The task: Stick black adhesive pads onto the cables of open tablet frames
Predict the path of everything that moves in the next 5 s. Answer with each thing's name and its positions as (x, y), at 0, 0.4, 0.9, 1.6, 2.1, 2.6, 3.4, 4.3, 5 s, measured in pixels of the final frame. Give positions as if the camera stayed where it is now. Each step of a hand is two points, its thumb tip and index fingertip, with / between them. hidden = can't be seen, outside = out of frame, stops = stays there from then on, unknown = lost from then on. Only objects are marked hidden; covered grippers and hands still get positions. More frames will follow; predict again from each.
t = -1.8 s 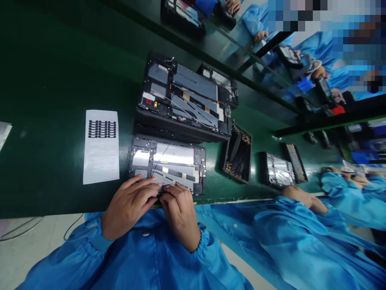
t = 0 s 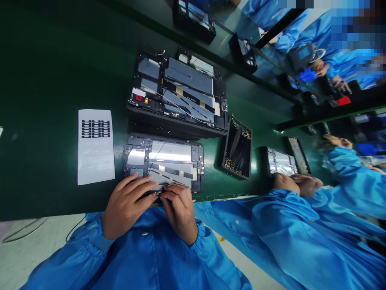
left hand: (153, 197)/(157, 199) (152, 197)/(157, 198) (151, 200)/(153, 199) (98, 155)/(94, 131) (99, 154)/(95, 128) (164, 200)/(169, 190) (183, 192)/(183, 189) (182, 193)/(186, 191) (183, 193)/(183, 193)
right hand: (164, 197)/(160, 196) (164, 197)/(160, 196) (163, 204)/(158, 195) (105, 142)/(106, 144) (99, 141)/(102, 141) (202, 197)/(200, 196) (190, 193)/(187, 192) stops

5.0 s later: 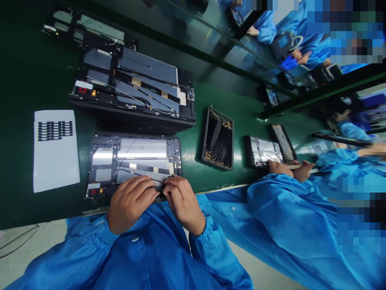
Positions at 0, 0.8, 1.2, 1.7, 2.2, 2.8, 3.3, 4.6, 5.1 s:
left hand: (155, 193)/(156, 193) (153, 194)/(157, 193) (160, 190)/(161, 189) (159, 191)/(161, 190) (158, 191)/(162, 191) (158, 191)/(162, 191) (157, 191)/(162, 191) (158, 193)/(160, 190) (133, 192)/(127, 175)
right hand: (166, 193)/(160, 191) (165, 194)/(161, 192) (168, 192)/(166, 190) (169, 193)/(166, 190) (169, 194)/(165, 191) (169, 195)/(165, 191) (169, 194)/(165, 189) (168, 198)/(165, 187) (174, 195)/(184, 177)

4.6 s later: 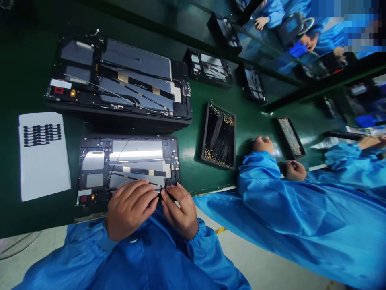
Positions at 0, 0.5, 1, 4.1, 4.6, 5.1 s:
open black tablet frame: (129, 169) (129, 169) (129, 168) (123, 83) stops
open black tablet frame: (254, 83) (254, 83) (254, 83) (254, 83) (138, 29) outside
left hand: (153, 198)/(155, 196) (125, 199)/(118, 183) (106, 206)/(87, 174) unknown
right hand: (165, 203)/(160, 192) (171, 200)/(180, 181) (163, 195)/(170, 175) (237, 78)/(228, 76) outside outside

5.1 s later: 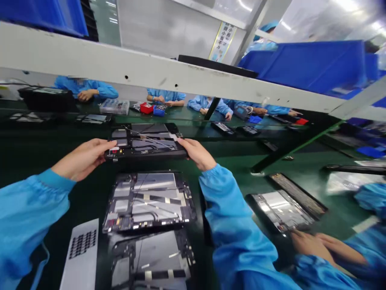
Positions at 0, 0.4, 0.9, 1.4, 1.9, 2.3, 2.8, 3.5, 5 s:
open black tablet frame: (150, 200) (150, 200) (150, 200) (145, 173) (137, 151) (109, 170) stops
stack of open tablet frames: (150, 217) (150, 217) (150, 217) (147, 187) (139, 161) (110, 182) stops
open black tablet frame: (147, 141) outside (156, 288) stops
right hand: (177, 139)/(174, 147) outside (199, 252)/(195, 234) (167, 175)/(163, 177) (163, 153)/(163, 158) (107, 249)/(105, 250) (84, 254)/(85, 255) outside outside

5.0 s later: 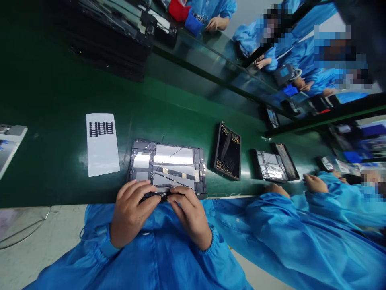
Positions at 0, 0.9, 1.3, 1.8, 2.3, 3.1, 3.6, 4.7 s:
left hand: (157, 198)/(161, 200) (158, 197)/(161, 199) (156, 198)/(161, 199) (109, 176)/(109, 166) (111, 150)/(100, 126) (176, 198)/(180, 189) (191, 194)/(190, 190) (191, 192)/(190, 194)
right hand: (170, 202)/(166, 199) (170, 199)/(165, 197) (167, 205)/(164, 196) (179, 178)/(176, 172) (109, 134)/(110, 137) (209, 199)/(206, 199) (196, 194)/(192, 194) (201, 194)/(198, 193)

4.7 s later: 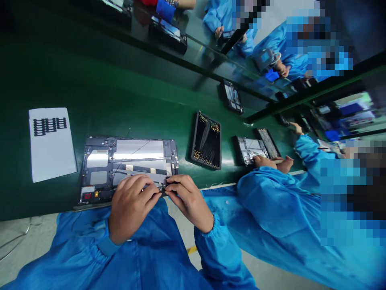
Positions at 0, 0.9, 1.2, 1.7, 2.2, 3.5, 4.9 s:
open black tablet frame: (130, 169) (130, 169) (130, 169) (130, 169) (130, 169) (132, 166) (116, 116)
left hand: (158, 191)/(157, 194) (158, 190)/(158, 193) (158, 190)/(158, 192) (158, 188)/(158, 191) (157, 187)/(158, 190) (117, 201)/(100, 165) (50, 150)/(29, 117)
right hand: (169, 192)/(165, 191) (167, 193)/(163, 191) (168, 194)/(163, 191) (168, 192)/(164, 189) (167, 190)/(162, 187) (171, 193)/(177, 176) (47, 144)/(48, 148)

